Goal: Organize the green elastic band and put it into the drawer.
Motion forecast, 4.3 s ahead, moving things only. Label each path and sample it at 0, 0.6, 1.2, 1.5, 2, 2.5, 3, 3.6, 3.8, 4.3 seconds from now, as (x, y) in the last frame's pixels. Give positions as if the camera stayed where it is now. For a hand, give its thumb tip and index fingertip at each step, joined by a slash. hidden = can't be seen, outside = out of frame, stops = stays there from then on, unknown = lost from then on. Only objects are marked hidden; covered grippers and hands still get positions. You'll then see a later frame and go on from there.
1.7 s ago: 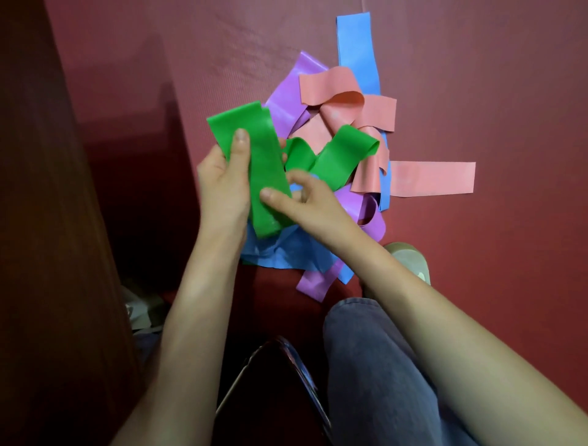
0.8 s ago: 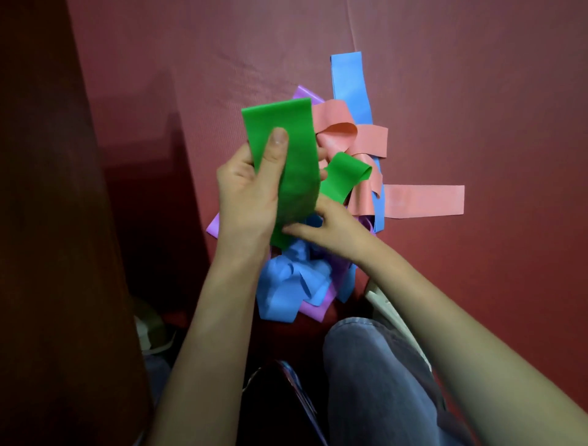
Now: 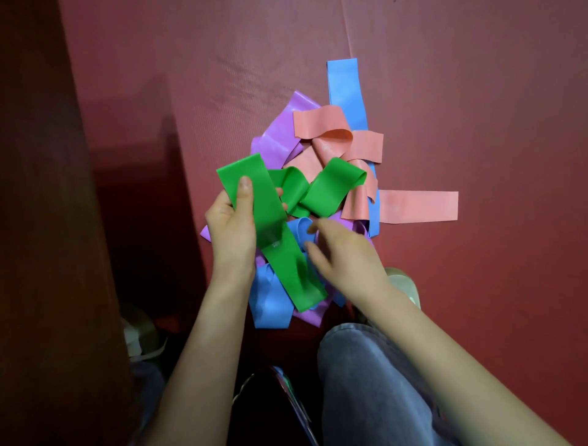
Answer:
green elastic band bundle: (273, 230) (271, 237) (272, 241) (285, 259) (285, 258) (285, 252) (256, 212) (253, 200) (260, 200) (264, 215)
green elastic band: (292, 187) (275, 183) (290, 194) (265, 197) (265, 199) (276, 214) (259, 212) hidden hidden hidden
green elastic band: (332, 187) (332, 187) (332, 187) (332, 187) (332, 187) (332, 187) (332, 187) (332, 187) (332, 187) (303, 206)
left hand: (244, 176)/(263, 179) (236, 186)/(252, 191) (238, 183)/(252, 185) (249, 179)/(257, 179) (228, 175)/(264, 178) (263, 184)/(274, 182) (217, 162)/(226, 165) (227, 157)/(236, 159) (235, 162)/(248, 159) (245, 182)/(257, 179)
right hand: (304, 239)/(307, 222) (278, 189)/(286, 169) (291, 180)/(287, 182) (262, 178)/(260, 177) (272, 182)/(281, 182) (272, 184)/(287, 181) (287, 255)/(306, 263) (310, 263)/(305, 238) (322, 222)/(311, 216) (322, 218)/(314, 213)

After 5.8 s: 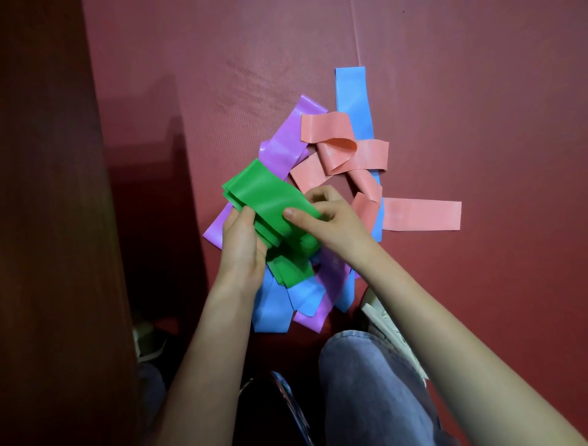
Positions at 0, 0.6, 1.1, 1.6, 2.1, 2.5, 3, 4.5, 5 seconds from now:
green elastic band bundle: (273, 241) (277, 237) (287, 258) (283, 235) (276, 217) (259, 207) (266, 212) (389, 53) hidden
green elastic band: (274, 202) (282, 204) (271, 208) (280, 216) hidden hidden hidden hidden hidden
left hand: (263, 200)/(273, 184) (275, 197)/(282, 179) (279, 194)/(287, 180) (259, 186)/(295, 188) (254, 185)/(270, 185) (233, 169)/(247, 174) (241, 167)/(262, 167) unknown
right hand: (282, 212)/(294, 227) (278, 178)/(283, 180) (270, 167)/(276, 172) (280, 177)/(284, 179) (294, 192)/(301, 184) (278, 287)/(308, 278) (294, 246)/(299, 200) (511, 335)/(470, 292) unknown

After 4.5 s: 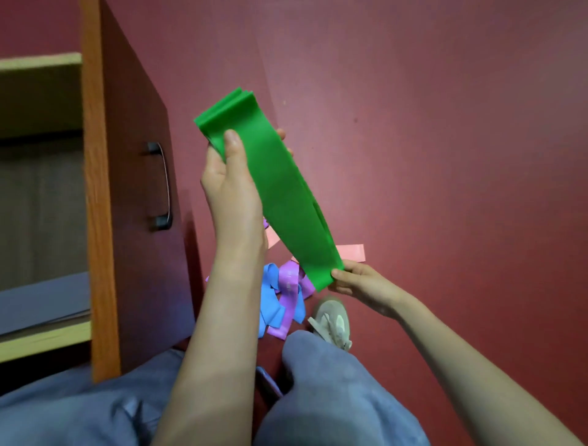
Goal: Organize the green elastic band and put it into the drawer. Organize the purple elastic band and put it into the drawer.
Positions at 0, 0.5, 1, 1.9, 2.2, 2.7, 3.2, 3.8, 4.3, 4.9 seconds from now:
green elastic band bundle: (277, 189) (222, 186) (114, 209) (40, 237) (61, 244) (82, 245) (84, 248) (39, 259) (39, 259) hidden
left hand: (229, 107)/(249, 126) (16, 139)/(25, 137) outside outside outside outside outside outside (255, 240)/(265, 212) (241, 257)/(242, 250)
right hand: (322, 277)/(317, 269) (368, 248)/(349, 227) (228, 223)/(216, 212) (19, 188)/(18, 187) (72, 215)/(70, 216) (111, 230)/(111, 224) (115, 226)/(119, 210) outside (266, 230)/(266, 220) (301, 246)/(295, 237)

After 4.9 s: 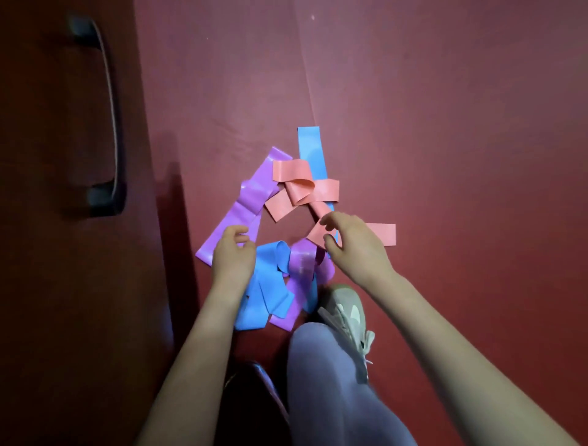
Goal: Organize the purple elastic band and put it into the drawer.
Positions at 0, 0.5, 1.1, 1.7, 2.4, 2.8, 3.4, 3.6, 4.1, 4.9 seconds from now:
purple elastic band: (248, 202) (248, 202) (246, 208) (240, 228) (229, 238) (241, 257) (238, 256) (238, 255) (231, 258) (235, 292)
purple elastic band: (253, 223) (253, 223) (253, 223) (253, 223) (253, 223) (253, 223) (259, 196) (255, 198) (269, 228) (253, 253)
left hand: (245, 240)/(247, 229) (240, 251)/(230, 239) (213, 259)/(210, 253) (231, 215)/(209, 200) (214, 207)/(236, 211) (238, 215)/(253, 226) (232, 215)/(246, 220) (230, 217)/(242, 220) (212, 223)/(225, 222) (246, 222)/(255, 222)
right hand: (331, 233)/(321, 219) (302, 232)/(294, 226) (287, 247)/(282, 242) (246, 210)/(250, 210) (242, 273)/(251, 278) (251, 286)/(250, 270) (272, 201)/(271, 202) (259, 190)/(267, 199) (266, 228)/(257, 209) (247, 252)/(243, 223)

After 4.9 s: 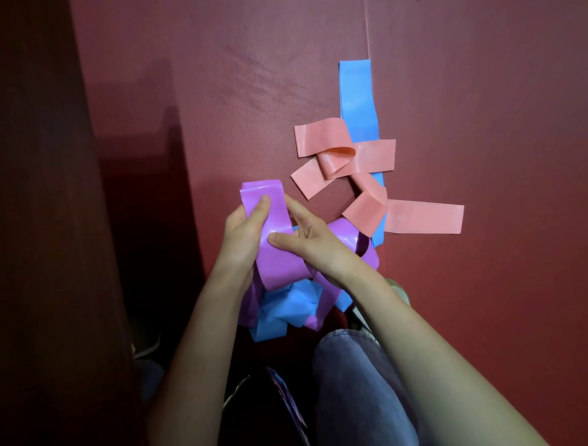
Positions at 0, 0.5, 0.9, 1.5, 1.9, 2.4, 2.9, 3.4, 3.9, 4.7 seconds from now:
purple elastic band: (252, 290) (268, 232) (259, 224) (254, 220) (278, 209) (291, 227) (284, 229) (275, 226) (276, 228) (272, 226)
purple elastic band: (276, 237) (275, 231) (263, 222) hidden hidden hidden hidden hidden hidden hidden
purple elastic band: (342, 235) (342, 235) (342, 235) (342, 235) (342, 235) (339, 246) (341, 244) (314, 283) (293, 242) (281, 224)
left hand: (268, 197)/(282, 198) (265, 189)/(278, 197) (243, 169)/(264, 180) (233, 153)/(256, 164) (267, 177)/(286, 189) (287, 199)/(305, 213) (280, 197)/(297, 211) (267, 194)/(287, 206) (283, 184)/(295, 203) (253, 192)/(275, 198)
right hand: (269, 241)/(263, 198) (269, 228)/(274, 182) (262, 240)/(277, 200) (267, 273)/(270, 222) (338, 256)/(320, 253) (317, 290)/(323, 299) (322, 279)/(323, 286) (316, 266)/(297, 247) (299, 236)/(296, 218) (295, 213)/(300, 205)

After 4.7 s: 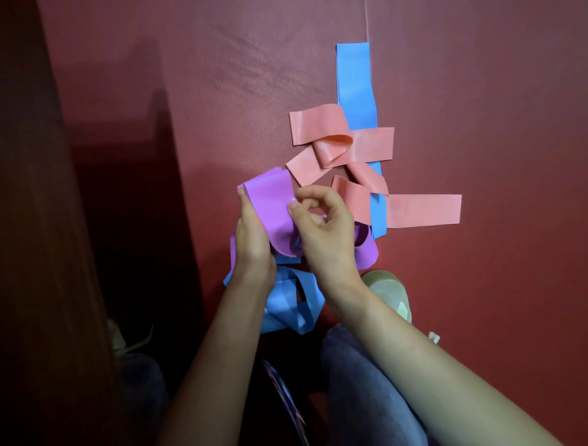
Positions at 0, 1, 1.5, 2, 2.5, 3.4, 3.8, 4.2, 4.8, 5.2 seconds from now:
purple elastic band: (266, 216) (270, 213) (262, 200) (248, 187) (250, 202) (263, 201) (277, 203) (289, 210) (281, 195) (244, 229)
purple elastic band: (276, 213) (276, 220) (273, 197) (252, 169) (248, 192) hidden hidden hidden hidden hidden
purple elastic band: (366, 251) (366, 251) (366, 251) (366, 251) (366, 251) (366, 251) (339, 221) (350, 236) (323, 224) (302, 221)
left hand: (246, 181)/(269, 188) (262, 187)/(278, 193) (239, 167)/(259, 183) (200, 130)/(241, 141) (208, 138)/(236, 142) (246, 140)/(260, 154) (268, 157)/(283, 171) (284, 185)/(302, 197) (289, 191)/(303, 196) (270, 185)/(298, 198)
right hand: (290, 203)/(296, 194) (277, 203)/(295, 192) (270, 223)/(286, 224) (279, 207)/(329, 211) (260, 291)/(254, 278) (353, 221)/(332, 209) (362, 259)/(357, 258) (352, 233)/(338, 229) (325, 219)/(318, 201) (303, 202)/(310, 197)

